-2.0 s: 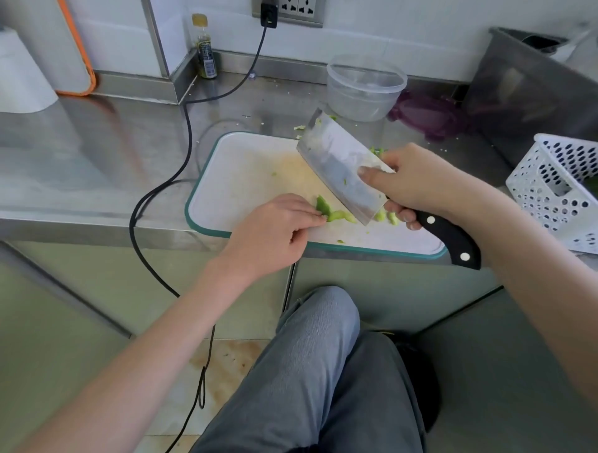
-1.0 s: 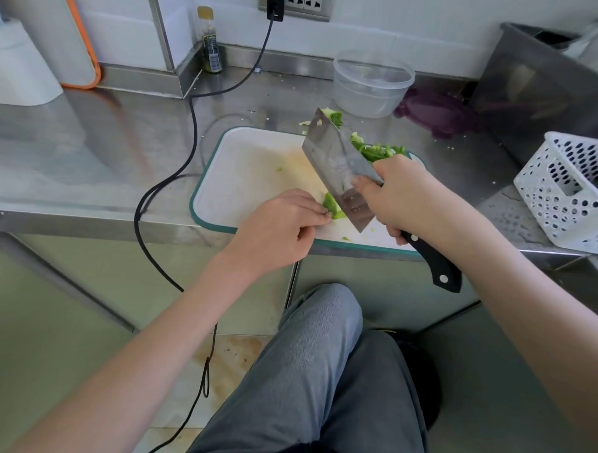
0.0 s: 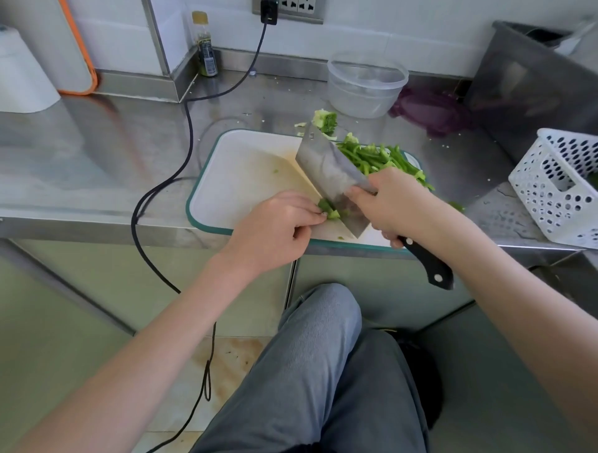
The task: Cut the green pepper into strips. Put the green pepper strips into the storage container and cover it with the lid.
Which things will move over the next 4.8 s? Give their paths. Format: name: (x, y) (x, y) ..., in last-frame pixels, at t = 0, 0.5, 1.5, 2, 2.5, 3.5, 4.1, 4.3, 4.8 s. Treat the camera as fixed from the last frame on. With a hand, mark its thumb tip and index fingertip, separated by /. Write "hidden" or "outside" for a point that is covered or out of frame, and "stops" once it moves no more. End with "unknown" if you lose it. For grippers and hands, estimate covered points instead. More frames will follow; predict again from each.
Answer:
cleaver with black handle: (340, 185) (404, 142) (416, 148) (434, 133) (427, 129) (326, 144) (277, 152) stops
green pepper strips: (379, 160) (379, 160) (375, 175) (368, 181) (368, 181) (368, 181) (368, 181) (369, 172) (371, 175)
left hand: (303, 221)/(324, 218) (328, 221)/(331, 212) (365, 204)/(330, 155) (369, 198)/(332, 156) (377, 198)/(335, 151) (276, 169)/(262, 141) (284, 182)/(276, 152) (347, 118)/(343, 114) (364, 137)/(354, 156)
right hand: (351, 184)/(369, 206) (408, 134)/(416, 157) (419, 153)/(430, 171) (435, 137)/(453, 157) (429, 139)/(450, 164) (335, 145)/(343, 161) (350, 145)/(393, 108) (360, 193)/(420, 133) (353, 192)/(367, 143)

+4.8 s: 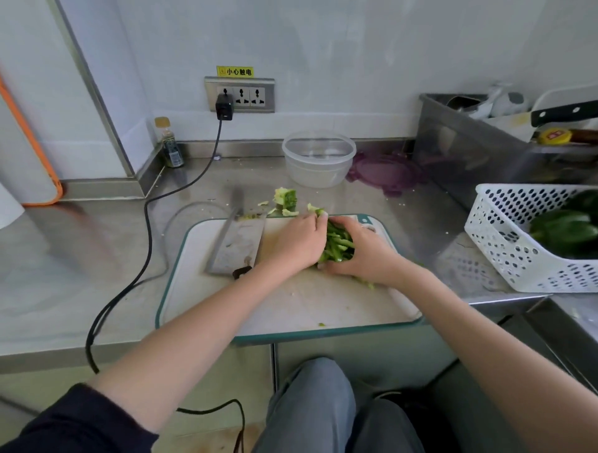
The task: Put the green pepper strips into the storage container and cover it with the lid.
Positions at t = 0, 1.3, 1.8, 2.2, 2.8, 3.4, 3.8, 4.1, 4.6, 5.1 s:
green pepper strips: (336, 243) (339, 249) (339, 249) (339, 249) (321, 244) (316, 255) (315, 275) (313, 289) (308, 326) (306, 398)
clear round plastic container: (319, 160) (317, 156) (293, 219) (336, 351) (343, 445) (338, 422) (332, 423) (321, 418) (318, 415) (317, 420)
left hand: (321, 212)/(317, 227) (297, 192)/(288, 185) (225, 172)/(270, 191) (276, 318)/(290, 290) (293, 450)/(305, 379) (276, 405)/(297, 371) (269, 408)/(292, 367) (258, 386)/(288, 364) (256, 374)/(291, 362) (257, 373)/(291, 368)
right hand: (318, 267)/(325, 217) (335, 167)/(328, 167) (347, 235)/(346, 234) (398, 227)/(387, 225) (297, 254)/(311, 213) (311, 266)/(308, 244) (310, 287)/(304, 264) (306, 304)/(297, 279) (307, 341)/(290, 316) (302, 413)/(282, 394)

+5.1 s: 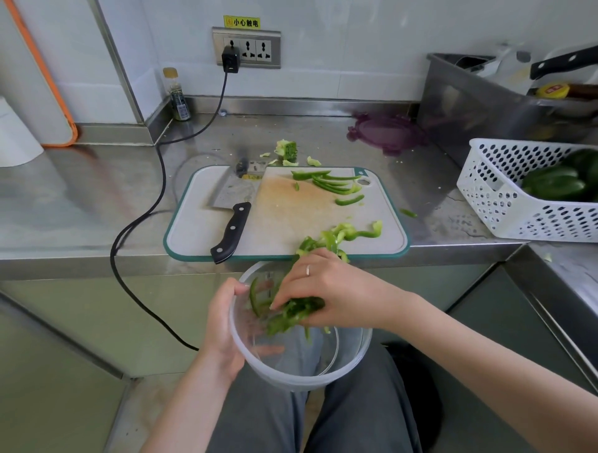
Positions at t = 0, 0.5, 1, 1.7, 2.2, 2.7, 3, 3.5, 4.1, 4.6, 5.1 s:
green pepper strips: (293, 310) (301, 317) (301, 319) (302, 322) (287, 340) (306, 335) (305, 333) (311, 336) (301, 333) (301, 330) (297, 336)
clear round plastic container: (301, 325) (302, 324) (304, 325) (308, 324) (305, 326) (314, 326) (316, 326) (318, 327) (308, 326) (308, 325) (304, 333)
left hand: (251, 287)/(282, 287) (252, 286)/(286, 291) (254, 287)/(283, 283) (260, 288)/(288, 283) (260, 295)/(283, 278) (267, 294)/(286, 282) (266, 294)/(287, 279) (266, 299)/(286, 288) (263, 291)/(288, 286) (262, 293)/(292, 286) (253, 313)/(280, 288)
right hand: (288, 317)/(272, 302) (322, 302)/(270, 302) (323, 244)/(317, 226) (317, 268)/(299, 247) (304, 324)/(267, 322) (313, 171)/(312, 149) (315, 190)/(308, 183) (329, 199)/(322, 195) (304, 287)/(288, 274) (317, 269)/(298, 254) (338, 308)/(324, 289)

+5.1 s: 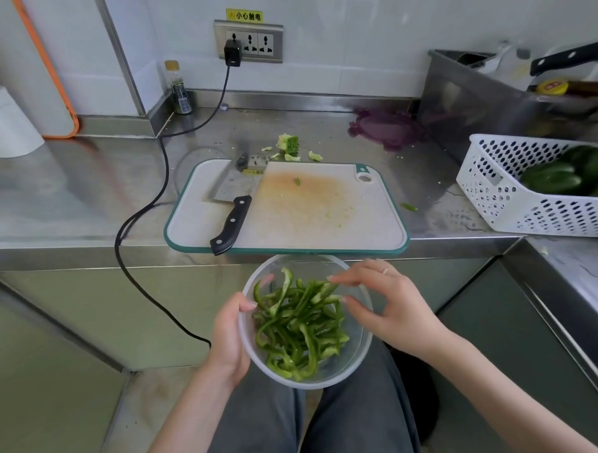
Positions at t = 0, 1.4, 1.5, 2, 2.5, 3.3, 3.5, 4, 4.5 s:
green pepper strips: (299, 325) (323, 160) (325, 159) (325, 157) (325, 165) stops
clear round plastic container: (306, 321) (326, 156) (329, 155) (330, 153) (328, 164) (328, 164) (328, 164) (328, 164) (328, 168)
purple clip-on lid: (387, 129) (387, 129) (383, 122) (381, 132) (383, 69) (327, 160) (331, 162) stops
left hand: (256, 302)/(282, 279) (275, 148)/(281, 127) (277, 150)/(283, 128) (279, 149)/(284, 128) (286, 101)/(271, 100) (287, 153)/(268, 120) (308, 125)/(283, 98) (322, 141)/(296, 125) (311, 143)/(284, 141)
right hand: (341, 297)/(327, 278) (393, 132)/(389, 117) (390, 148)/(383, 128) (396, 143)/(392, 118) (449, 51)/(444, 46) (383, 142)/(380, 123) (355, 118)/(353, 113) (349, 132)/(344, 143) (401, 108)/(395, 103)

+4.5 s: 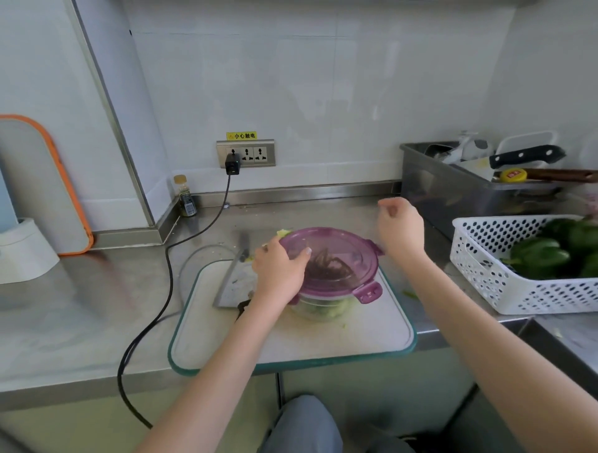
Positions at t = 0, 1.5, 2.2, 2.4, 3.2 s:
left hand: (307, 246)/(282, 243) (295, 230)/(291, 240) (325, 317)/(285, 228) (325, 317)/(284, 231) (314, 256)/(273, 230)
right hand: (384, 209)/(378, 203) (366, 245)/(350, 255) (374, 309)/(363, 256) (372, 310)/(365, 255) (363, 238)/(354, 243)

